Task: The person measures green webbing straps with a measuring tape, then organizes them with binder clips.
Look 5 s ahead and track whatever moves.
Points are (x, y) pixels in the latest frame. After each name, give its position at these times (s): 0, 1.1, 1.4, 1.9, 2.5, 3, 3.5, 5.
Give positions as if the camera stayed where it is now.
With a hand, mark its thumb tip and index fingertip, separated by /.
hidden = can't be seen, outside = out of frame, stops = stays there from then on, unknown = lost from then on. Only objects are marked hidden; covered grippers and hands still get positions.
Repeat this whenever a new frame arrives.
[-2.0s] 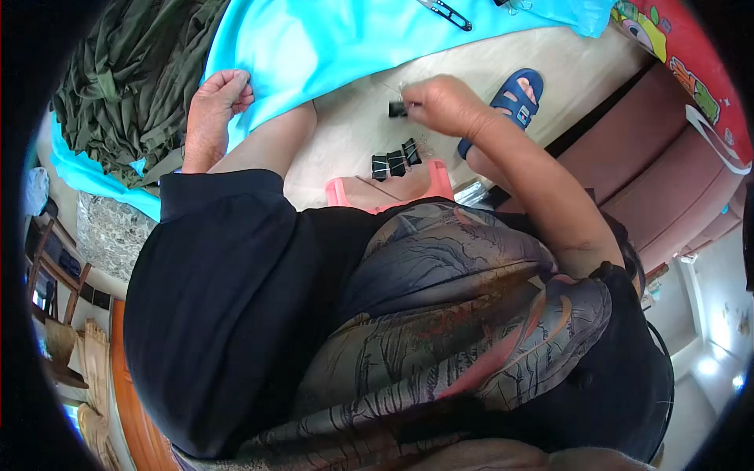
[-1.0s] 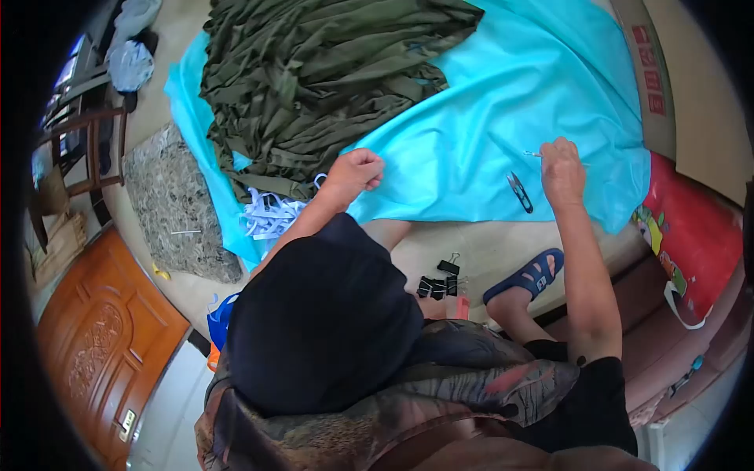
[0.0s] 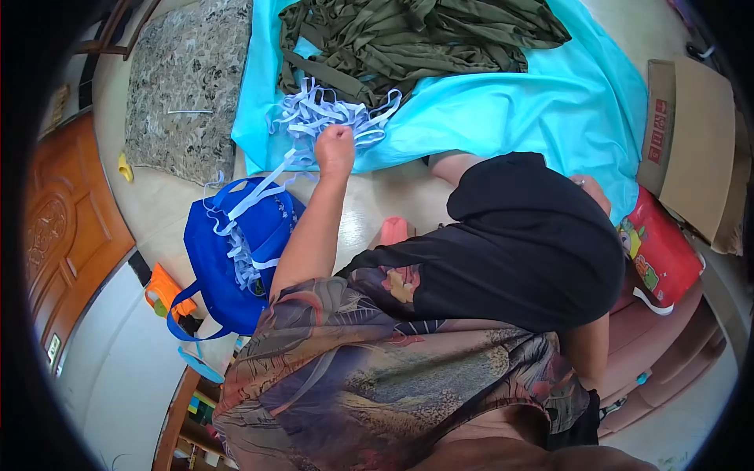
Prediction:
thin metal threading rod: hidden (579, 152) (564, 147) (595, 170) (613, 170) (579, 130) (567, 125) (583, 132)
pale blue elastic strip: (350, 127) (559, 50) (555, 86) (570, 118) (544, 127) (554, 129) (561, 112) (539, 116)
left hand: (348, 131)/(349, 134) (538, 33)/(547, 49) (553, 95)/(550, 107) (447, 55)/(455, 68) (391, 113)/(382, 111) (595, 108)/(591, 115) (574, 72)/(571, 77) (573, 98)/(572, 99)
right hand: (568, 183)/(571, 182) (590, 112)/(576, 110) (566, 91)/(559, 99) (622, 144)/(613, 143) (627, 139)/(618, 139) (570, 123)/(560, 133) (574, 118)/(567, 127) (585, 120)/(579, 119)

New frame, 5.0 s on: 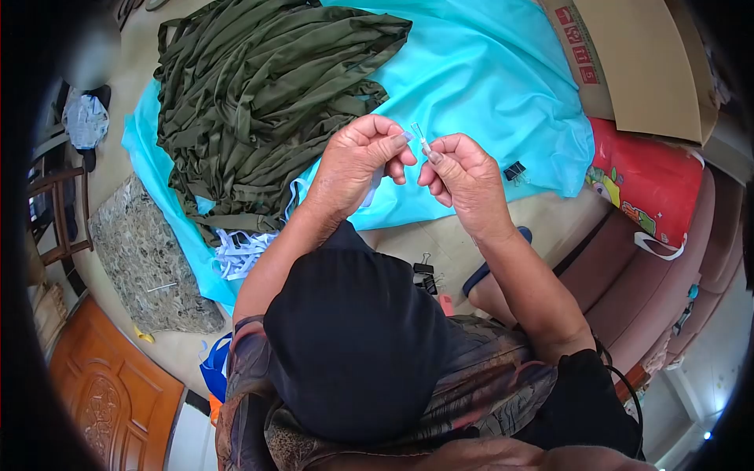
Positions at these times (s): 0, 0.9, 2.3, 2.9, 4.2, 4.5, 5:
thin metal threading rod: (438, 167) (439, 186) (433, 192) (414, 198) (398, 204) (406, 208) (405, 204)
pale blue elastic strip: (369, 197) (367, 199) (364, 197) (360, 203) (394, 151) (396, 150) (401, 151)
left hand: (400, 137)/(403, 136) (396, 138)/(402, 133) (400, 145)/(406, 142) (409, 155)/(407, 153) (407, 151)/(407, 159) (404, 149)/(405, 156) (407, 155)/(405, 161)
right hand: (432, 152)/(427, 152) (426, 150)/(419, 156) (411, 154)/(412, 147) (415, 157)/(420, 157) (412, 146)/(414, 148) stops

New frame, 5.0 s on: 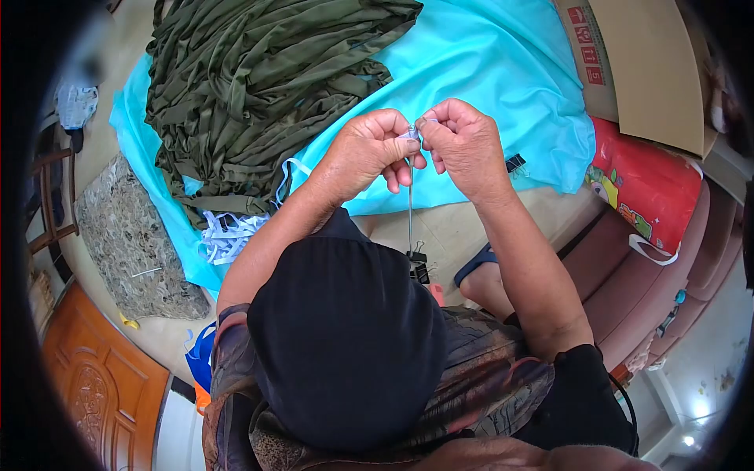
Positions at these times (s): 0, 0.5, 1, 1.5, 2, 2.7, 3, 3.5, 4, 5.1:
thin metal threading rod: (411, 191) (412, 162) (418, 135) (422, 136) (420, 131) (450, 152) (466, 159) (481, 161) (475, 168) (468, 171)
pale blue elastic strip: (410, 134) (413, 124) (408, 125) (410, 128) (407, 124) (408, 129) (408, 139) (414, 142) (399, 149) (394, 160)
left hand: (417, 139)/(414, 145) (407, 126)/(416, 131) (405, 126)/(407, 132) (406, 128)/(406, 138) (406, 126)/(408, 128) (403, 122)/(404, 125) (406, 129)/(410, 135) (419, 134)/(411, 140) (406, 130)/(400, 139) (411, 136)/(411, 137)
right hand: (422, 125)/(424, 130) (424, 116)/(424, 122) (419, 118)/(423, 125) (420, 120)/(431, 127) (419, 120)/(430, 127) (416, 123)/(430, 129) (422, 123)/(435, 124) (421, 132)/(433, 128) (418, 159)/(432, 154) (423, 147)/(433, 149)

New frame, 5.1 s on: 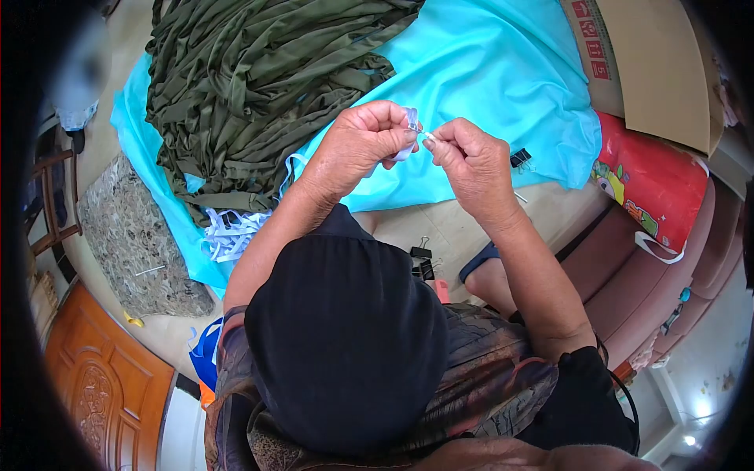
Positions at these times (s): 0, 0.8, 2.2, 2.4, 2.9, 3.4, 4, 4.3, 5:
thin metal threading rod: (474, 166) (479, 172) (501, 137) (476, 110) (509, 95) (573, 54) (490, 103) (460, 117) (468, 115)
pale blue elastic strip: (398, 155) (393, 158) (408, 179) (391, 181) (396, 178) (482, 139) (465, 141) (456, 142) (454, 139)
olive green fabric strap: hidden hidden hidden hidden hidden (233, 81) (353, 168) (331, 164) (198, 111)
left hand: (415, 131)/(415, 131) (407, 130)/(401, 131) (421, 158)/(420, 167) (414, 141)/(417, 151) (433, 151)/(435, 152) (232, 79)/(224, 79) (338, 206)/(335, 206) (316, 204)/(314, 192) (178, 83)/(176, 82)
right hand: (428, 142)/(438, 143) (428, 142)/(442, 145) (443, 157)/(452, 154) (458, 139)/(461, 131) (452, 116)/(439, 112) (570, 122)/(550, 120) (506, 160)/(498, 164) (487, 166)/(482, 172) (492, 165)/(488, 169)

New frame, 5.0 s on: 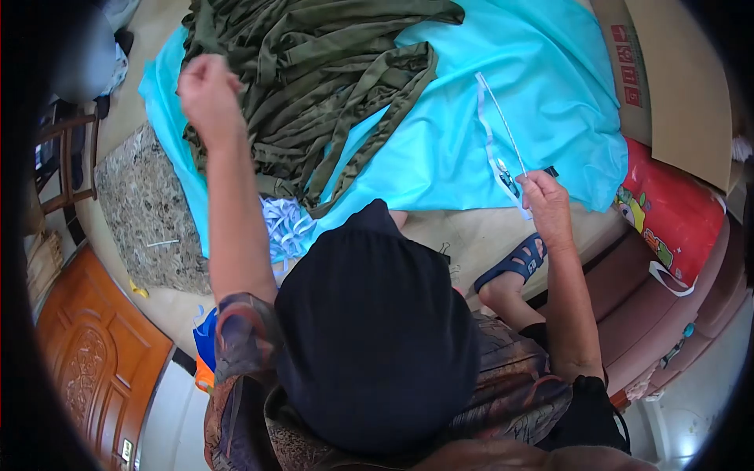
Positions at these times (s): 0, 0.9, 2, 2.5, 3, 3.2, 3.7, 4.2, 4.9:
thin metal threading rod: (505, 127) (515, 143) (486, 146) (491, 151) (512, 146) (523, 127) (489, 140) (481, 156) (473, 174)
pale blue elastic strip: (490, 148) (493, 148) (491, 136) (491, 137) (494, 139) (499, 142) (490, 135) (491, 140) (482, 122)
olive green fabric strap: (236, 88) outside (384, 137) (372, 60) (450, 49) (467, 63) (445, 78) (447, 107) (479, 161)
right hand: (524, 179)/(519, 183) (537, 191)/(534, 194) (512, 190)/(512, 191) (515, 192)/(515, 193) (534, 195)/(533, 197) (550, 197)/(546, 198) (514, 205)/(519, 205) (507, 211)/(511, 210) (490, 170)/(494, 165)

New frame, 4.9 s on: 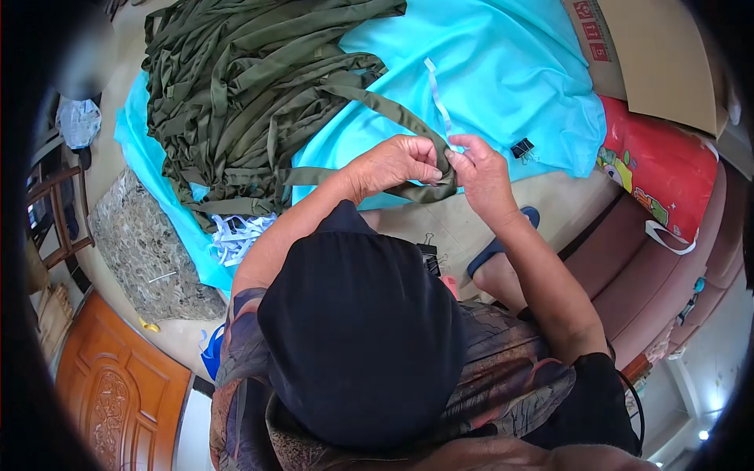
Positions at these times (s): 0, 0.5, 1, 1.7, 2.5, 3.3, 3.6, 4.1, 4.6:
thin metal threading rod: (430, 161) (398, 131) (378, 103) (303, 136) hidden hidden hidden hidden hidden
pale blue elastic strip: (441, 106) (442, 113) (440, 108) (450, 162) (439, 142) (439, 142) (441, 136) (451, 147) (477, 114)
olive green fabric strap: (434, 147) (401, 136) (388, 115) (334, 144) (404, 137) (404, 137) (404, 137) hidden hidden
black binder clip: (521, 148) (521, 148) (521, 148) (521, 148) (525, 148) (517, 139) (519, 142) (529, 124) (500, 124)
left hand: (441, 175)/(436, 170) (351, 95)/(364, 100) (401, 118)/(409, 122) (323, 141)/(328, 145) (304, 93)/(291, 78) (430, 66)/(444, 53) (434, 62)/(444, 53) (501, 109)/(499, 103) (491, 120)/(492, 121)
right hand: (448, 154)/(452, 148) (455, 170)/(453, 158) (422, 163)/(430, 148) (523, 161)/(536, 159) (530, 154)/(528, 161) (529, 147)/(529, 153) (532, 151)/(528, 155) (540, 139)/(534, 121) (511, 139)/(517, 101)

